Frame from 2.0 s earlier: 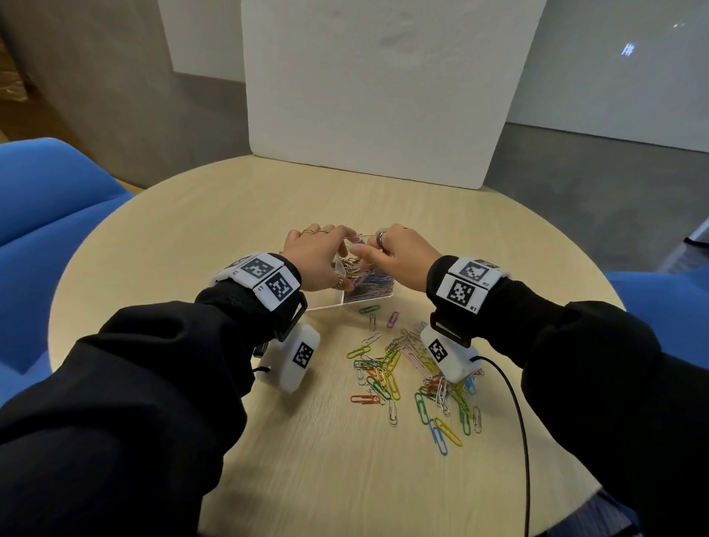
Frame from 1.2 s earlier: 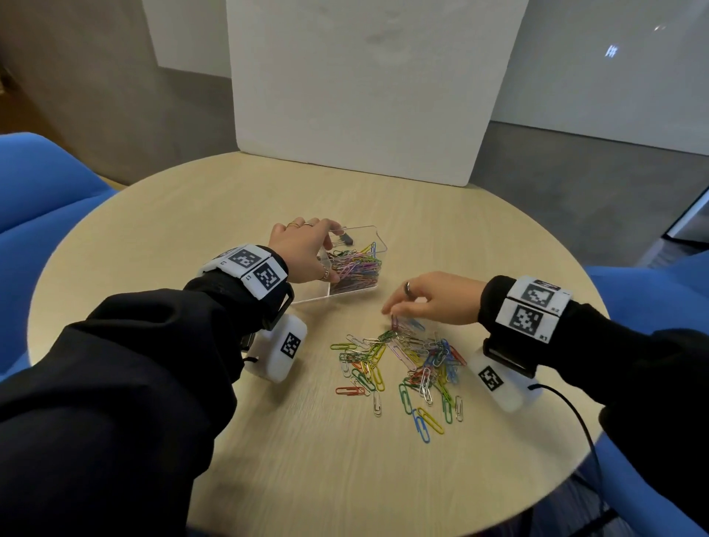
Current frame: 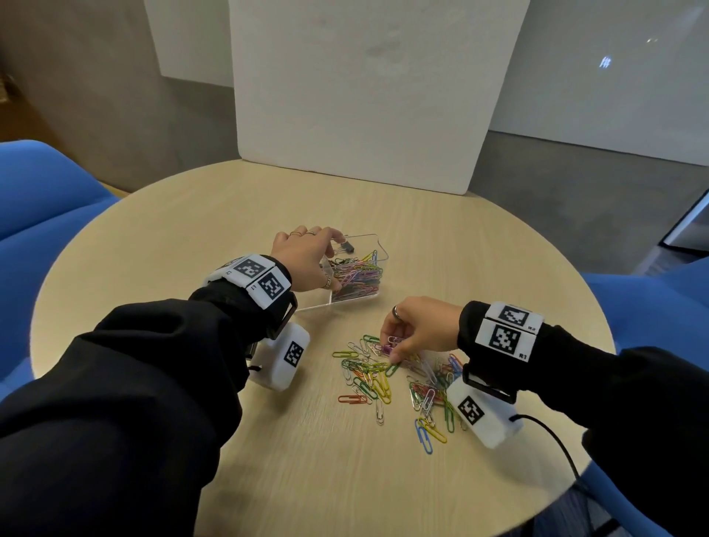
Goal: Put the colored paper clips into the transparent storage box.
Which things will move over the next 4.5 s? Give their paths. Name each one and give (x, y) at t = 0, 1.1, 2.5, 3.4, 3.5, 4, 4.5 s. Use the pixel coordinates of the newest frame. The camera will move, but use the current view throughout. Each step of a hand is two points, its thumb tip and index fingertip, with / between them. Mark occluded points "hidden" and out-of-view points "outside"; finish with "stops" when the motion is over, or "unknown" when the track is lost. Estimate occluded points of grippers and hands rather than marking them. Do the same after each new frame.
bunch of colored paper clips: (401, 374) (401, 384) (401, 384) (421, 368) (422, 373) (399, 364) (384, 358)
left hand: (344, 280)/(344, 236) (343, 280)/(341, 234) (373, 354)/(369, 324) (418, 454)/(390, 406) (419, 442)/(395, 400) (367, 377)/(360, 359) (359, 255)/(353, 221)
right hand: (384, 360)/(380, 345) (344, 254)/(350, 262) (441, 341)/(442, 333) (459, 427)/(443, 382) (452, 423)/(439, 378) (407, 338)/(412, 340) (380, 387)/(389, 341)

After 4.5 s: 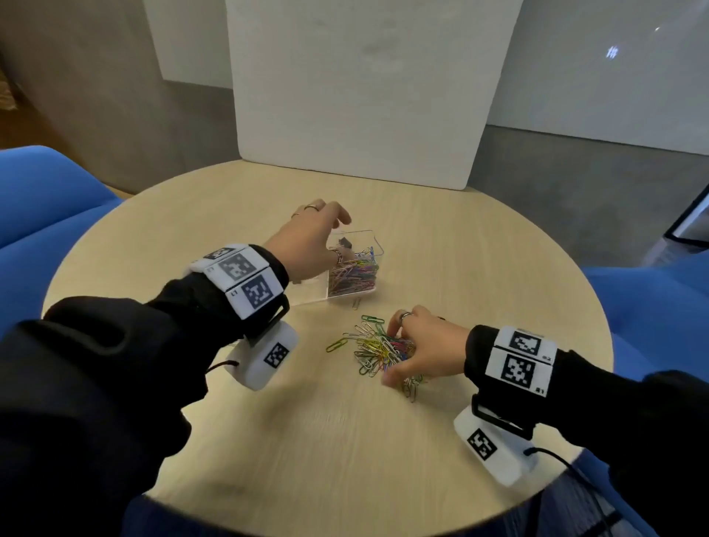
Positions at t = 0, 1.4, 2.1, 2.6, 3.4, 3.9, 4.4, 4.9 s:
bunch of colored paper clips: (381, 351) (375, 350) (375, 350) (382, 357) (388, 354) (384, 356) (388, 360) (384, 278)
left hand: (354, 250)/(349, 217) (341, 280)/(346, 233) stops
right hand: (377, 379)/(387, 334) (353, 250)/(345, 244) (353, 238)/(352, 249) (356, 337)/(347, 335) (375, 310)/(376, 306) (377, 372)/(372, 332) (372, 354)/(371, 336) (375, 287)/(381, 286)

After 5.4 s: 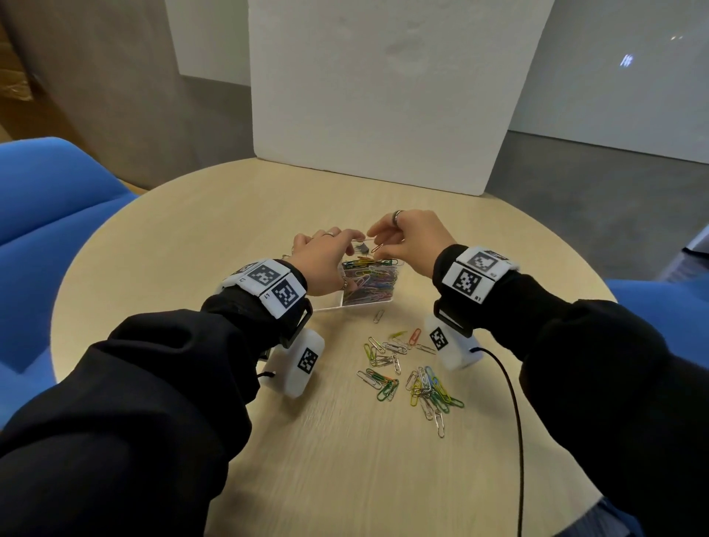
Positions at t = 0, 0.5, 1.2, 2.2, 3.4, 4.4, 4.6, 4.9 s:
bunch of colored paper clips: (372, 261) (369, 279) stops
right hand: (374, 252)/(369, 236) (373, 252)/(372, 253) (430, 325)/(405, 330) (419, 431)/(408, 382) (413, 301)/(410, 301) (383, 257)/(379, 256) (384, 301)/(383, 310) (371, 351)/(361, 355)

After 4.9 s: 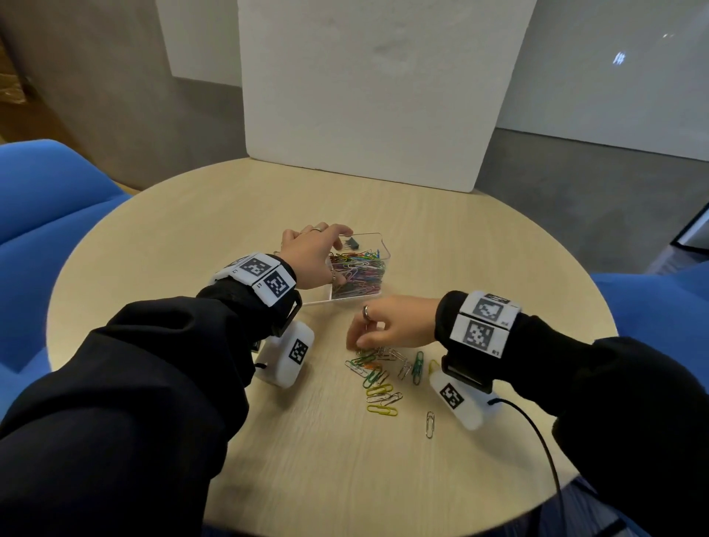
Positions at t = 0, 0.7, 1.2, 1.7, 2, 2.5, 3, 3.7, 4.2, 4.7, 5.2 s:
right hand: (358, 341)/(348, 346) (368, 379)/(360, 367) (378, 340)/(374, 335) (363, 251)/(356, 245) (355, 253)/(356, 251) (360, 334)/(347, 340) (402, 373)/(393, 353) (393, 383)/(391, 376) (388, 321)/(385, 319) (356, 246)/(352, 237) (369, 239)/(364, 236)

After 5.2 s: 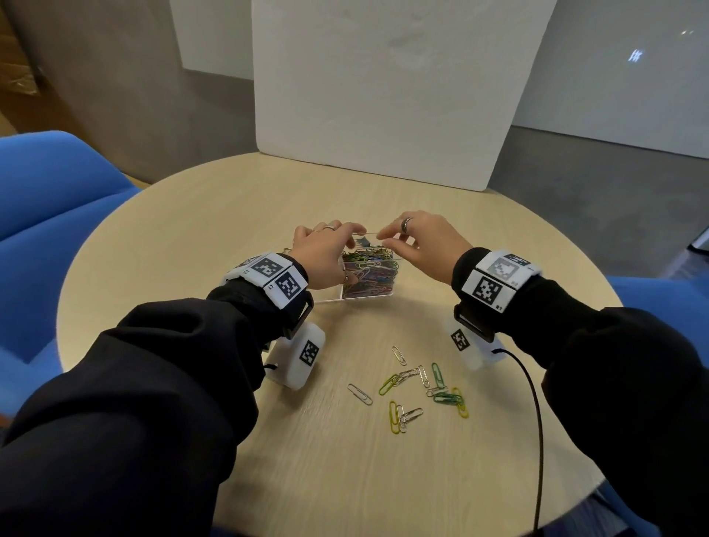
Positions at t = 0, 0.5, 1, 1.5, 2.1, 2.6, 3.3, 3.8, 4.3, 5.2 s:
left hand: (359, 274)/(364, 226) (364, 275)/(367, 222) (360, 403)/(378, 363) (422, 429)/(406, 363) (391, 435)/(406, 366) (399, 385)/(402, 370) (389, 325)/(387, 326) (350, 246)/(364, 247) (374, 256)/(371, 245) (400, 361)/(411, 355)
right hand: (383, 238)/(378, 235) (404, 258)/(395, 249) (450, 415)/(447, 378) (437, 386)/(429, 355) (416, 395)/(396, 355) (409, 381)/(405, 369) (413, 370)/(414, 363) (397, 237)/(397, 236) (391, 239)/(392, 236) (425, 388)/(418, 377)

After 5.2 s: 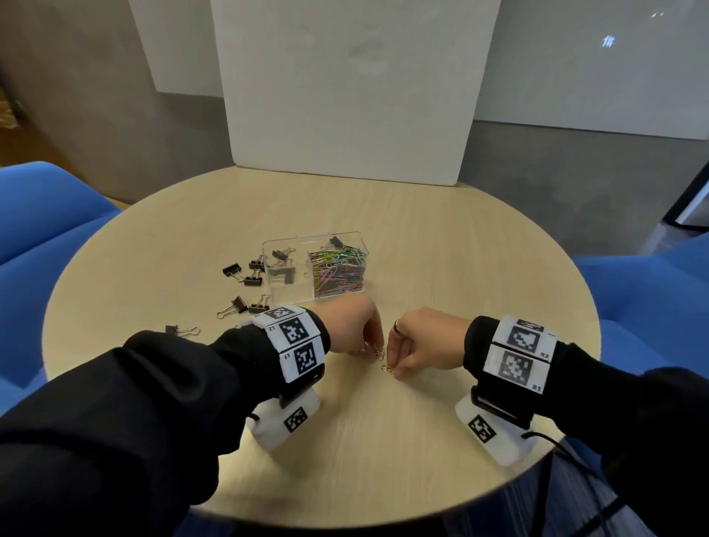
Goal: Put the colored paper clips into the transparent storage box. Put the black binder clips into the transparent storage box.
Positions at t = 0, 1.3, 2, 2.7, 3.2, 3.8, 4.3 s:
transparent storage box: (315, 267) (315, 267) (315, 267) (306, 265) (249, 223) (135, 229) (130, 249)
bunch of colored paper clips: (337, 270) (337, 270) (337, 270) (333, 270) (276, 227) (178, 229) (164, 247)
bunch of black binder clips: (248, 290) (248, 290) (248, 290) (248, 290) (248, 290) (233, 292) (247, 302)
left hand: (369, 349)/(380, 343) (332, 243)/(333, 242) (301, 278)/(298, 229) (298, 282)/(296, 246) (244, 237)/(233, 200) (153, 238)/(133, 205) (148, 257)/(126, 232)
right hand: (392, 372)/(387, 363) (399, 373)/(401, 372) (365, 261)/(366, 261) (347, 225)/(347, 226) (290, 277)/(295, 289) (257, 355)/(231, 328) (237, 289)/(230, 265)

